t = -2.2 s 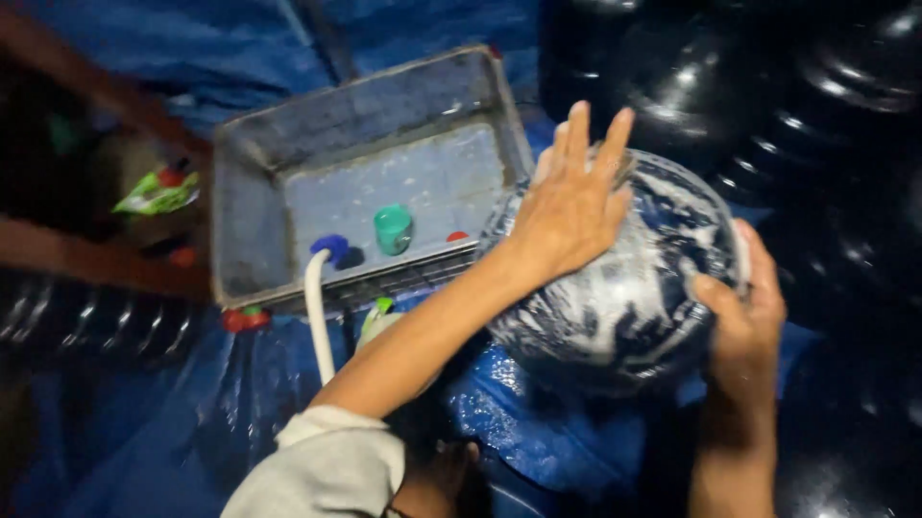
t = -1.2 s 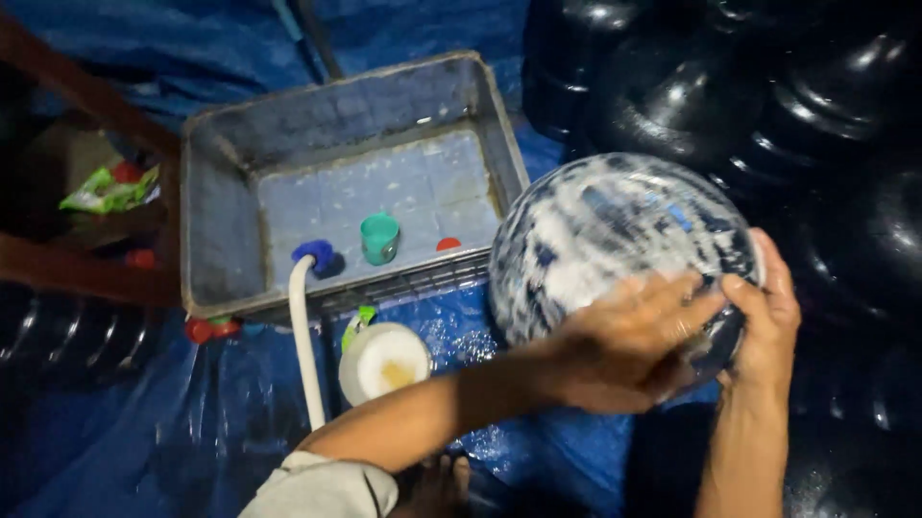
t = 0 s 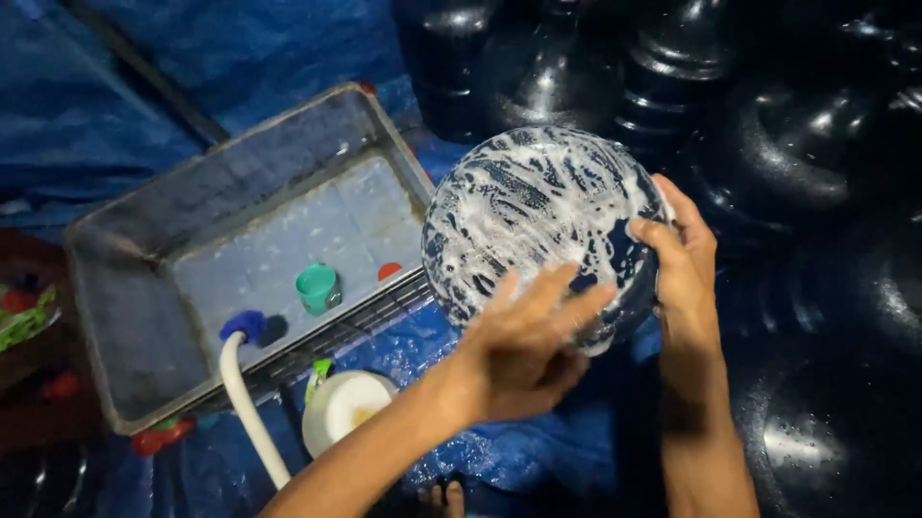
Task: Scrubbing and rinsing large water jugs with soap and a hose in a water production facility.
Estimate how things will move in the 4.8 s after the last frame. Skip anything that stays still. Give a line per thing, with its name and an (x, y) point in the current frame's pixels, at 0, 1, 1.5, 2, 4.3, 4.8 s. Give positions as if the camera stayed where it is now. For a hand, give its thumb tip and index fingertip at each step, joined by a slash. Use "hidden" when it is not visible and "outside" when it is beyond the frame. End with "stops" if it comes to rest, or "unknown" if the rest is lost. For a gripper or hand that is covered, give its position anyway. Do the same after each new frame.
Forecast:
large blue water jug: (540, 245) (536, 239) (545, 230) (573, 220) hidden (558, 214)
small dark scouring pad: hidden hidden hidden (357, 347) (311, 393) (311, 393)
left hand: (561, 327)/(587, 255) (559, 273)/(572, 191) (512, 281)/(492, 205) (388, 344)/(357, 327) unknown
right hand: (637, 215)/(660, 169) (615, 222)/(643, 169) (637, 219)/(664, 164) (653, 223)/(653, 197) unknown

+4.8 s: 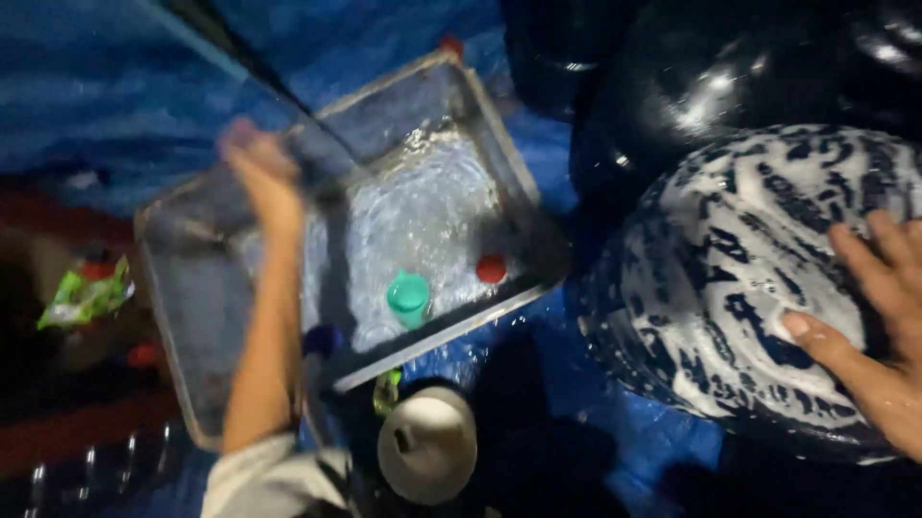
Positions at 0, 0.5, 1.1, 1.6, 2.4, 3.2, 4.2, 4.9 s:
large blue water jug: (756, 295) (776, 270) (806, 269) (786, 278) (837, 331) (753, 297) (848, 283) (868, 299)
green plastic mug: (409, 298) (365, 254) (475, 141) (748, 65) (332, 260) (737, 74) (390, 280) (743, 66)
left hand: (256, 178)/(255, 139) (344, 259)/(344, 269) (471, 186)/(481, 183) (732, 125)/(710, 101) (348, 261)/(342, 256) (744, 144)/(724, 140) (380, 270)/(376, 283) (802, 161)/(754, 134)
right hand: (804, 325)/(854, 238) (790, 310)/(840, 223) (764, 307)/(818, 208) (773, 242)/(787, 163) (826, 307)/(823, 233) (691, 237)/(695, 207) (883, 325)/outside (764, 286)/(882, 166)

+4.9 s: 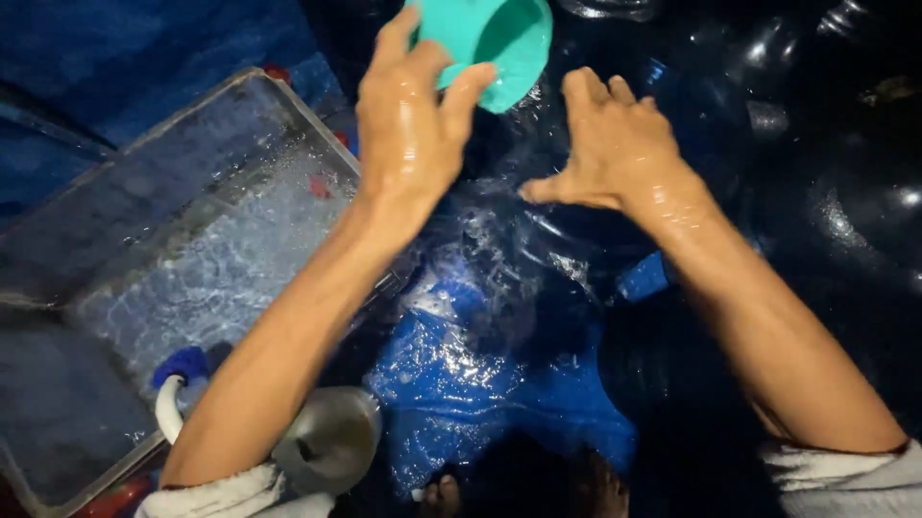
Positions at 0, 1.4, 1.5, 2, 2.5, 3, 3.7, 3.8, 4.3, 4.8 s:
large blue water jug: (591, 180) (481, 363) (483, 359) (482, 290) (462, 277) (452, 271) (515, 297) stops
green plastic mug: (487, 43) (216, 314) stops
long white brush with blue bristles: (170, 417) (170, 417) (170, 417) (170, 417) (170, 417) (137, 476) (148, 371) (193, 370) (306, 440) (290, 470)
left hand: (483, 81)/(451, 71) (366, 409)/(368, 339) (331, 408)/(369, 358) (342, 363)/(376, 354) (329, 510)/(285, 516) (195, 502)/(165, 473) outside/(100, 459) outside/(83, 494) outside outside/(152, 485)
right hand: (543, 199)/(579, 88) (607, 284)/(590, 272) (613, 276)/(594, 269) (578, 204)/(580, 178) (519, 240)/(519, 204) (494, 238)/(497, 206) (533, 166)/(468, 179) (524, 140)/(468, 178) (529, 51)/(481, 75) (342, 180)/(355, 158)

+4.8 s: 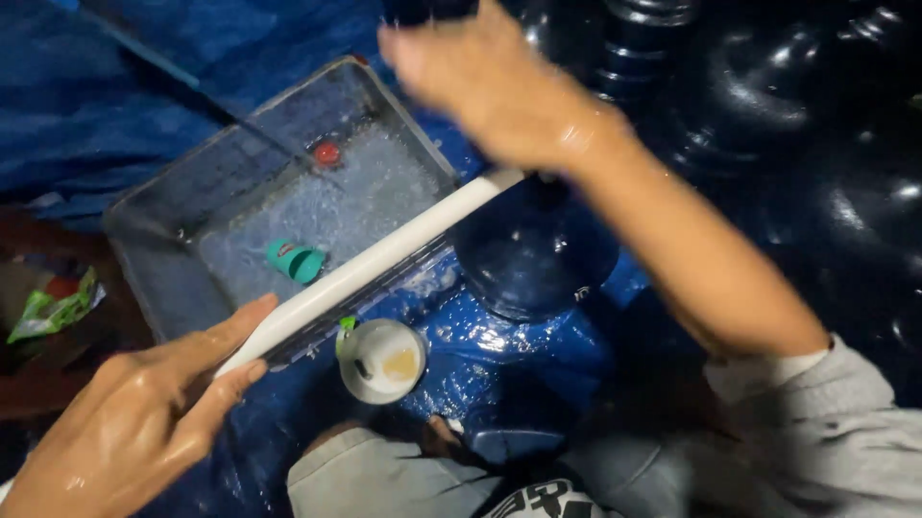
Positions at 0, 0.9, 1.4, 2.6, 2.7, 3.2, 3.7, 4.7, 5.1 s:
long white brush with blue bristles: (367, 263) (519, 102) (554, 120) (540, 116) (526, 119) (520, 116) (520, 114) (568, 110) (535, 111)
left hand: (249, 376)/(259, 314) (466, 39)/outside (550, 224)/(532, 191) (560, 214)/(532, 191) (559, 214)/(538, 189) (561, 211)/(536, 192) (561, 215)/(541, 192) (572, 218)/(528, 169) (572, 224)/(531, 177)
right hand: (413, 95)/(419, 97) (502, 141)/(519, 159) (511, 127)/(523, 159) (507, 130)/(521, 149) (506, 128)/(520, 148) (504, 127)/(514, 144) (509, 132)/(507, 132) (527, 123)/(519, 117) (520, 114)/(530, 130)

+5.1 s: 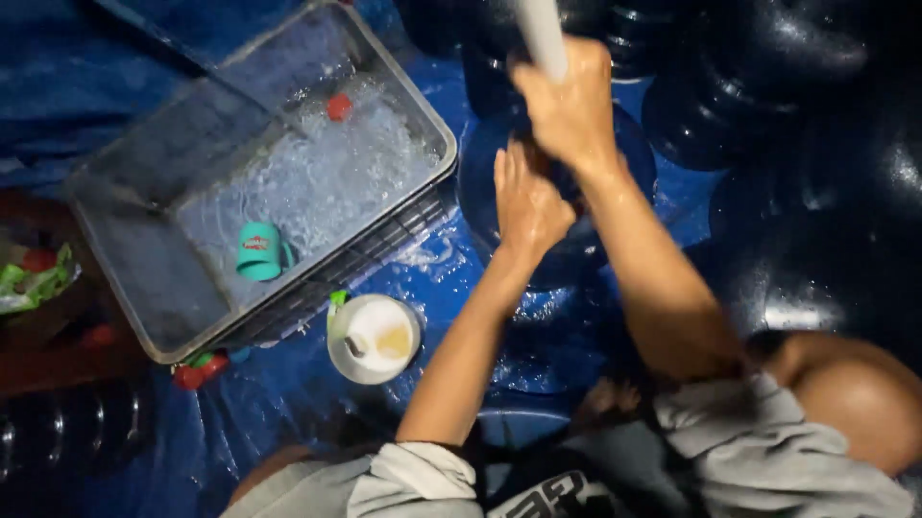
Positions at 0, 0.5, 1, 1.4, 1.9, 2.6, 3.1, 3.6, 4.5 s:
large blue water jug: (556, 199) (562, 203) (577, 182) (603, 154) (598, 203) (562, 214) (582, 199) (584, 195) (574, 211)
long white brush with blue bristles: (547, 55) (558, 55) (562, 34) (392, 187) (488, 322) (493, 354) (499, 360) (493, 366) (508, 344)
left hand: (584, 190)/(540, 135) (596, 198)/(551, 139) (433, 174)/(426, 160) (554, 190)/(543, 118) (498, 318)/(485, 324) (485, 367)/(494, 390) (434, 421)/(424, 418) (446, 430)/(420, 419) (482, 382)/(485, 413)
right hand: (527, 56)/(539, 77) (535, 65)/(547, 84) (555, 127)/(583, 94) (519, 179)/(537, 134) (512, 326)/(544, 300) (487, 327)/(477, 338) (534, 308)/(511, 295) (517, 304)/(508, 307) (501, 313)/(492, 322)

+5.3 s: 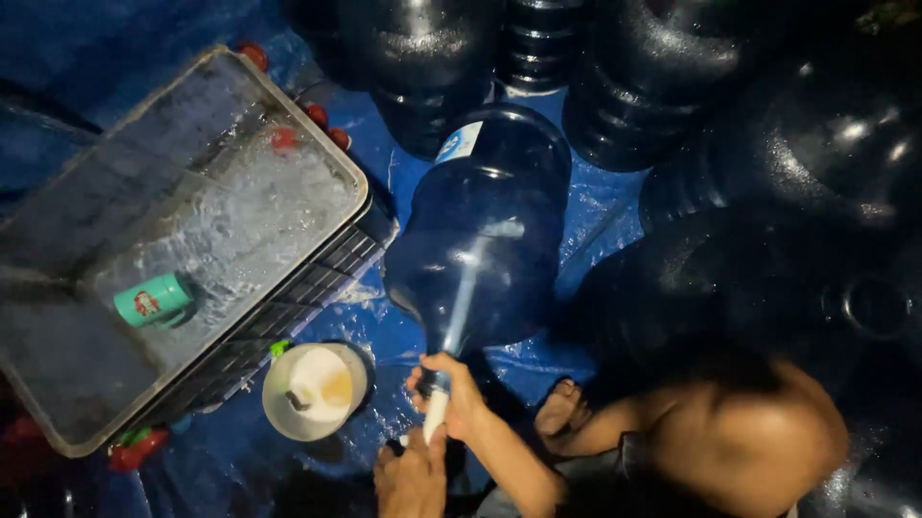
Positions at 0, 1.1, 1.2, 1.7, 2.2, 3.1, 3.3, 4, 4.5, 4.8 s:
large blue water jug: (483, 233) (480, 244) (481, 258) (428, 252) (430, 265) (425, 302) (407, 311) (397, 322) (390, 341) (401, 290)
long white brush with blue bristles: (444, 367) (449, 392) (457, 384) (430, 407) (412, 455) (395, 432) (366, 472) outside outside outside
left hand: (441, 433)/(420, 435) (434, 414)/(447, 460) (445, 419)/(461, 446) (438, 459)/(443, 463) outside/(415, 495) (407, 444)/(423, 448) (375, 490)/(395, 496) outside outside outside
right hand: (429, 361)/(424, 359) (431, 369)/(429, 378) (432, 375)/(433, 389) (416, 395)/(416, 397) (407, 359)/(396, 369) (410, 314)/(401, 323) (410, 319)/(389, 323) (383, 331)/(362, 342) (402, 367)/(374, 355) (413, 264)/(365, 238)

